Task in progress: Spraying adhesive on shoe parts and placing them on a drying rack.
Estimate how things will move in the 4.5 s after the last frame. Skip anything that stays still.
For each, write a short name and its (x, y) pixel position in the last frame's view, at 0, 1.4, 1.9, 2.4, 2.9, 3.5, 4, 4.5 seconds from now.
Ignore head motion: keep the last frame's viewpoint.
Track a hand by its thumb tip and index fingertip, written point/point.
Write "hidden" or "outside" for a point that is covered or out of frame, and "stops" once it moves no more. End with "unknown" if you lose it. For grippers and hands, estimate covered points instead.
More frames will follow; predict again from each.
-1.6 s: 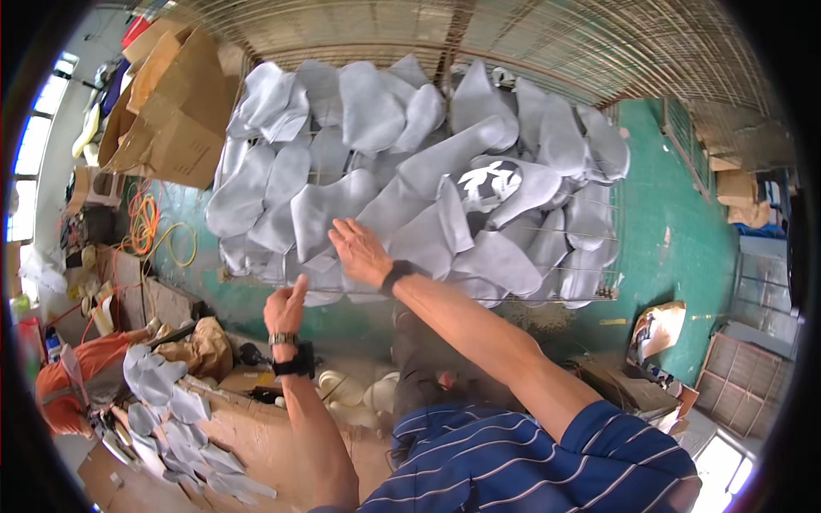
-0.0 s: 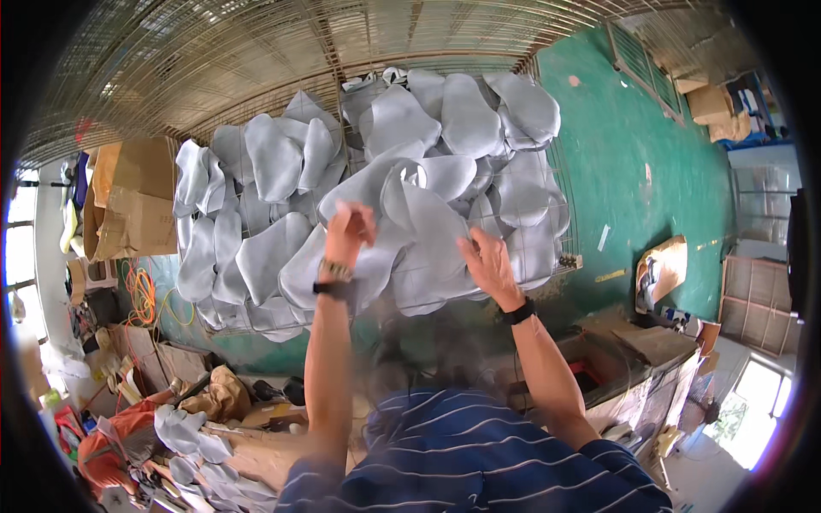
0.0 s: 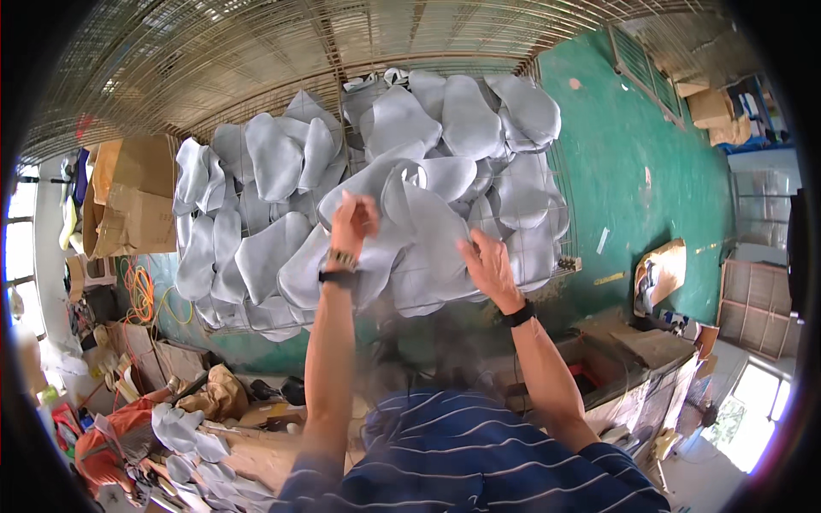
grey shoe upper with patterned underside: (444, 177) (530, 194) (487, 225) (421, 208) (433, 197) (411, 198) stops
grey fabric shoe upper: (431, 228) (598, 238) (526, 287) (611, 290) (628, 257) (558, 272) (473, 251) (474, 246)
left hand: (342, 193)/(368, 206) (355, 223)/(374, 248) (485, 231)/(475, 200) (399, 204)/(390, 186) (422, 196)/(407, 178) (396, 234)/(376, 215) (390, 239)/(394, 216) (389, 232)/(379, 212)
right hand: (459, 244)/(475, 248) (628, 240)/(641, 264) (519, 287)/(530, 283) (646, 312)/(646, 334) (680, 264)/(670, 282) (613, 261)/(605, 263) (504, 242)/(493, 266) (496, 286)/(507, 283)

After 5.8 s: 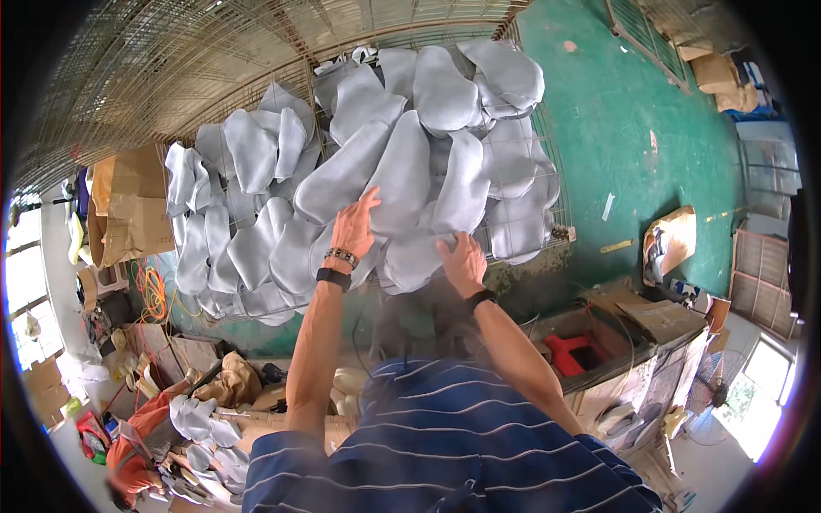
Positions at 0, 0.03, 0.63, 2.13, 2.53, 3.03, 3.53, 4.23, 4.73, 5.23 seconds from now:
grey fabric shoe upper: hidden hidden hidden (533, 464) (533, 464) (533, 464) (533, 465) outside (664, 463) (477, 483)
grey shoe upper with patterned underside: hidden hidden hidden (496, 484) (496, 484) (496, 484) (496, 484) (545, 505) (616, 407) (455, 265)
grey fabric shoe upper: hidden hidden hidden (463, 479) (463, 479) (463, 479) (465, 483) outside (602, 476) (681, 263)
left hand: (365, 218)/(376, 187) (364, 219)/(375, 187) (358, 218)/(357, 188) (378, 261)/(383, 261) (499, 297)/(493, 295) (556, 429)/(555, 423) (537, 445)/(538, 434) (582, 487)/(594, 481) (620, 456)/(647, 426) (318, 485)/(242, 432)
right hand: (440, 245)/(457, 240) (440, 246)/(457, 242) (394, 240)/(392, 210) outside (536, 471)/(543, 465) (443, 457)/(445, 447) (467, 480)/(469, 474) outside (590, 489)/(598, 477) (685, 307)/(687, 295)

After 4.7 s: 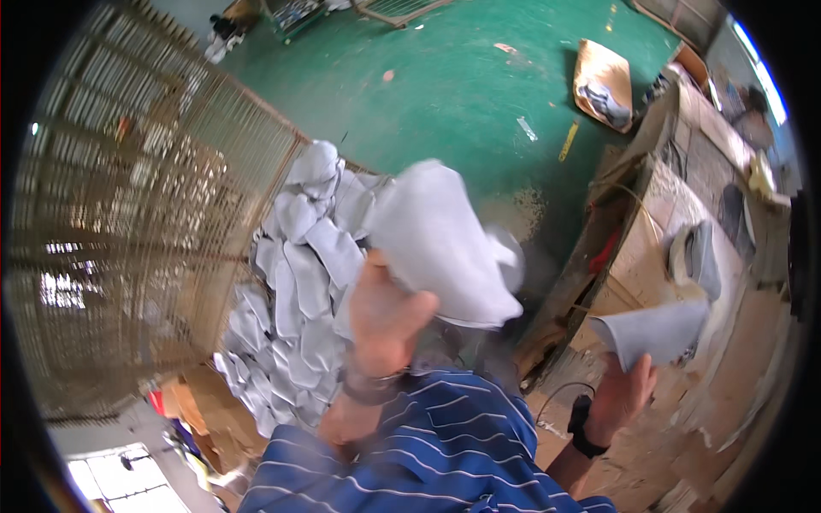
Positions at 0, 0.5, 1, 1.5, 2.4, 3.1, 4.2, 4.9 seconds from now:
grey fabric shoe upper: (443, 244) (174, 315) (190, 359) (182, 324) (223, 388) (254, 285) (245, 286) (259, 282)
grey shoe upper with patterned underside: (503, 260) (251, 294) (277, 352) (278, 300) (365, 207) (382, 275) (349, 279) (337, 294)
grey fabric shoe upper: (652, 332) (389, 125) (371, 212) stops
left hand: (427, 302)/(401, 247) (173, 350)/(159, 332) (180, 387)/(173, 379) (172, 357)/(164, 354) (226, 403)/(220, 400) (266, 297)/(275, 306) (254, 288)/(268, 300) (293, 302)/(295, 303)
right hand: (647, 362)/(651, 339) (391, 140)/(382, 136) (401, 252)/(405, 261) (268, 294)/(245, 262) (384, 177)/(386, 172) (392, 262)/(399, 256) (366, 261)/(371, 252) (358, 275)/(361, 264)

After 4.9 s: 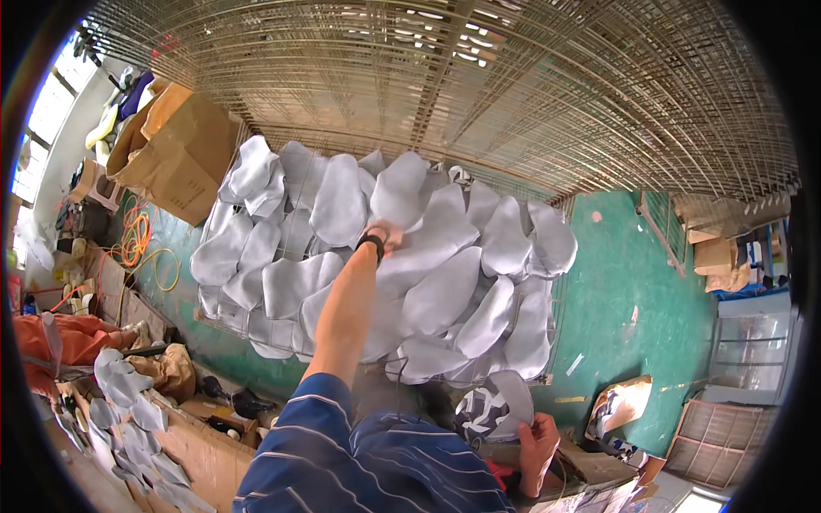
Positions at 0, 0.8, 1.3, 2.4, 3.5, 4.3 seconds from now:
grey shoe upper with patterned underside: (495, 408) (398, 367) (294, 221) (295, 226) (282, 226) hidden
left hand: (389, 245)/(387, 247) (424, 378)/(386, 321) (268, 236)/(250, 207) (256, 231)/(252, 239) (300, 265)/(296, 256) (626, 125)/(642, 72)
right hand: (522, 425)/(530, 421) (427, 402)/(423, 387) (447, 403)/(450, 385) (445, 414)/(449, 400) (440, 417)/(445, 404) (497, 449)/(503, 437)

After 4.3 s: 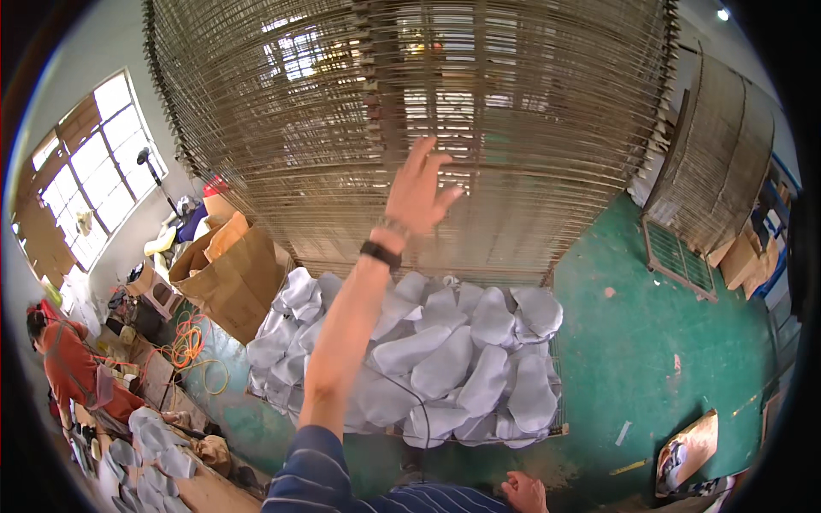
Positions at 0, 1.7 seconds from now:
wire drying rack tray: (417, 160) (490, 262)
left hand: (452, 188)/(445, 159) (446, 348)/(445, 332)
right hand: (505, 484)/(511, 474) (547, 507)/(551, 501)

